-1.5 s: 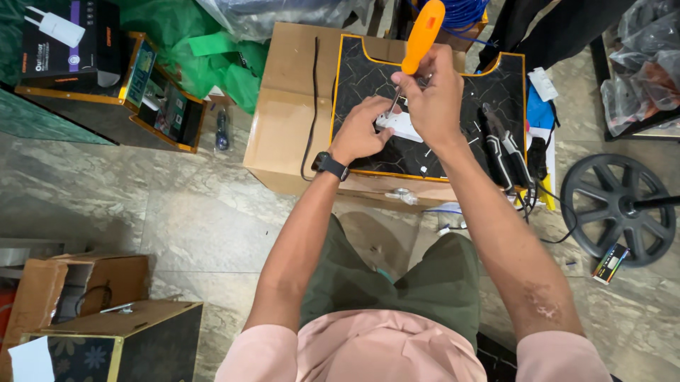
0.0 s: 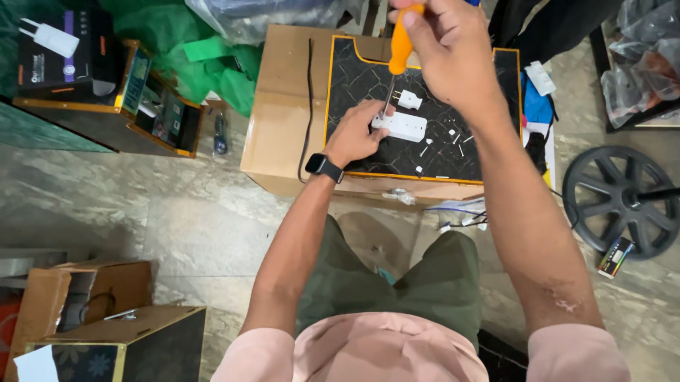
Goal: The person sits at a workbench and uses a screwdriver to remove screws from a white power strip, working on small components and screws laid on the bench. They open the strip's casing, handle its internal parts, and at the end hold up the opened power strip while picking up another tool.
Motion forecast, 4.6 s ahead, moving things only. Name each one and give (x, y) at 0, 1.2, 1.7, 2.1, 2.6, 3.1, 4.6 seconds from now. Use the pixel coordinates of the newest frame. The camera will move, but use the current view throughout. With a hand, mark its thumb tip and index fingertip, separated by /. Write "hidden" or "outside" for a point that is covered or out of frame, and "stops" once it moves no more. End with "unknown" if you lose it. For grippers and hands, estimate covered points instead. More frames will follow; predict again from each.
right hand: (401, 24)/(401, 7) (396, 36)/(404, 1) (401, 47)/(403, 12) (393, 60)/outside (391, 81)/(399, 61) (386, 87)/(393, 60) (394, 86)/(393, 73)

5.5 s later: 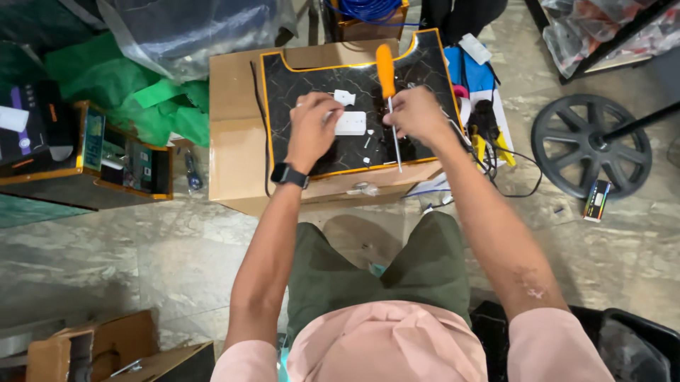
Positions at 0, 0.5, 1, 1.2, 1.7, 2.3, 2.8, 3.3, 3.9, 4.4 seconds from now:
white power strip base with metal contacts: (343, 126) (348, 126) (348, 127) (350, 128) (353, 128) (357, 124) (356, 126) stops
left hand: (339, 113)/(341, 109) (351, 107)/(358, 100) (360, 136)/(354, 115) (362, 136)/(357, 114) (366, 135)/(360, 112) (371, 131)/(362, 110) (371, 135)/(363, 110) (370, 136)/(358, 112) (362, 136)/(356, 112) (353, 134)/(353, 117)
right hand: (386, 119)/(388, 109) (408, 105)/(405, 101) (407, 116)/(399, 116) (402, 121)/(398, 120) (379, 117)/(376, 115) (377, 114)/(376, 110) (372, 119)/(376, 118) (373, 114)/(378, 122) stops

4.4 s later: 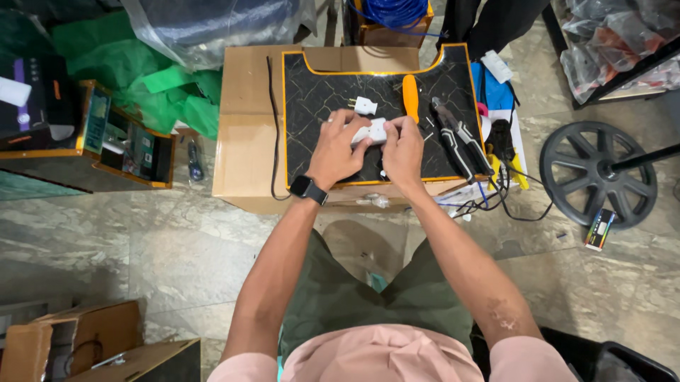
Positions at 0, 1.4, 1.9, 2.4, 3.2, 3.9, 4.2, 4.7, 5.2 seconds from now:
orange-handled screwdriver: (412, 114) (412, 114) (412, 114) (412, 114) (412, 114) (412, 114) (412, 114) (418, 117) (438, 57)
white power strip cover: (367, 133) (369, 129) (348, 112) (339, 123) (330, 124) stops
white power strip base with metal contacts: (368, 137) (370, 133) (365, 138) (365, 138) (368, 134) (374, 135) stops
left hand: (368, 143)/(369, 125) (372, 141)/(372, 125) (354, 123)/(350, 110) (351, 124)/(345, 113) (370, 149)/(372, 123) (373, 147)/(376, 126) (380, 154)/(381, 128) (402, 153)/(390, 113) (372, 145)/(376, 117)
right hand: (388, 123)/(390, 129) (386, 128)/(386, 125) (400, 123)/(400, 119) (395, 131)/(391, 127) (408, 121)/(403, 111) (424, 168)/(430, 152) (416, 170)/(428, 148) (419, 124)/(429, 115) (437, 65)/(446, 42)

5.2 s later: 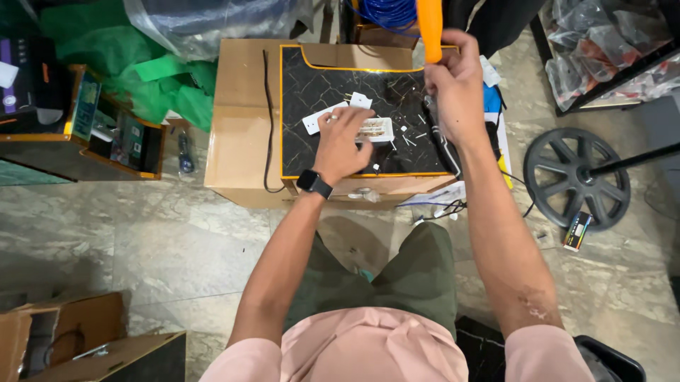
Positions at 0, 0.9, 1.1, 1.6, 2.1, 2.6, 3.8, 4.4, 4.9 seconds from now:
orange-handled screwdriver: (432, 55) (408, 62) (405, 65) (404, 76) (393, 73) (402, 69) (409, 83) (399, 81) (394, 65)
left hand: (365, 140)/(370, 113) (378, 144)/(377, 119) (378, 144)/(377, 119) (378, 144)/(377, 120) (377, 144)/(376, 119) (377, 142)/(375, 120) (388, 118)/(383, 107) (383, 112)/(379, 108) (377, 108)/(376, 104)
right hand: (430, 64)/(439, 44) (394, 69)/(397, 63) (392, 75)/(394, 69) (381, 82)/(398, 79) (380, 94)/(427, 21) (394, 48)/(423, 27) (378, 96)/(386, 86) (375, 94)/(384, 79) (376, 90)/(381, 78)

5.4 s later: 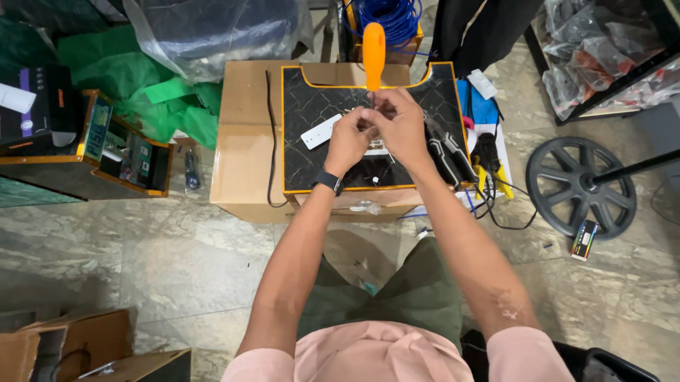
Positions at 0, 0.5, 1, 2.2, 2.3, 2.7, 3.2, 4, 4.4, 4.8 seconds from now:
orange-handled screwdriver: (373, 85) (387, 84) (387, 85) (454, 83) (454, 84) (446, 87) (396, 95) (390, 102) stops
white power strip base with metal contacts: (373, 145) (372, 146) (372, 142) (349, 142) (349, 142) (369, 145) stops
left hand: (379, 128)/(372, 121) (378, 127)/(373, 124) (367, 127)/(380, 105) (397, 146)/(401, 145) (396, 147)/(401, 145) (363, 138)/(382, 125) (361, 156)/(371, 141) stops
right hand: (369, 113)/(374, 100) (373, 112)/(375, 99) (384, 109)/(377, 96) (429, 110)/(436, 96) (429, 111)/(436, 98) (420, 111)/(427, 100) (382, 119)/(382, 109) (379, 124)/(379, 117) stops

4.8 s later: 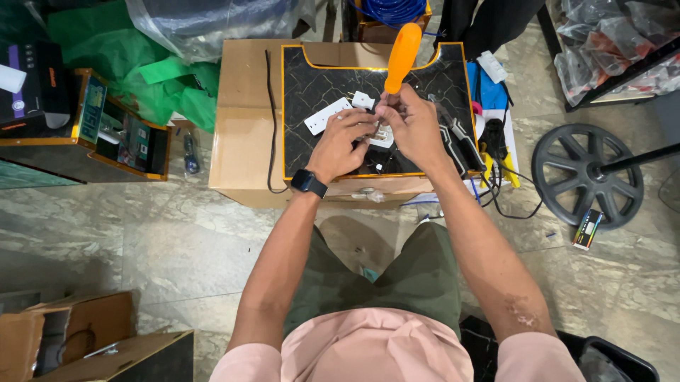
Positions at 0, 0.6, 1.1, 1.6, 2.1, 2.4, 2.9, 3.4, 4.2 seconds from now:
orange-handled screwdriver: (393, 86) (390, 83) (391, 86) (388, 88) (391, 81) (389, 89) (391, 89) (402, 94) (425, 89)
left hand: (365, 143)/(374, 131) (376, 128)/(381, 124) (375, 131)/(379, 126) (381, 131)/(380, 121) (385, 129)/(376, 124) (385, 131)/(386, 119) (388, 132)/(381, 124) (391, 132)/(385, 123) (382, 130)/(390, 117)
right hand: (380, 109)/(383, 100) (382, 94)/(402, 65) (375, 66)/(380, 31) (393, 60)/(390, 34) (371, 90)/(391, 60) (385, 99)/(386, 79) (383, 101)/(386, 80) (380, 110)/(388, 89) (394, 110)/(401, 87)

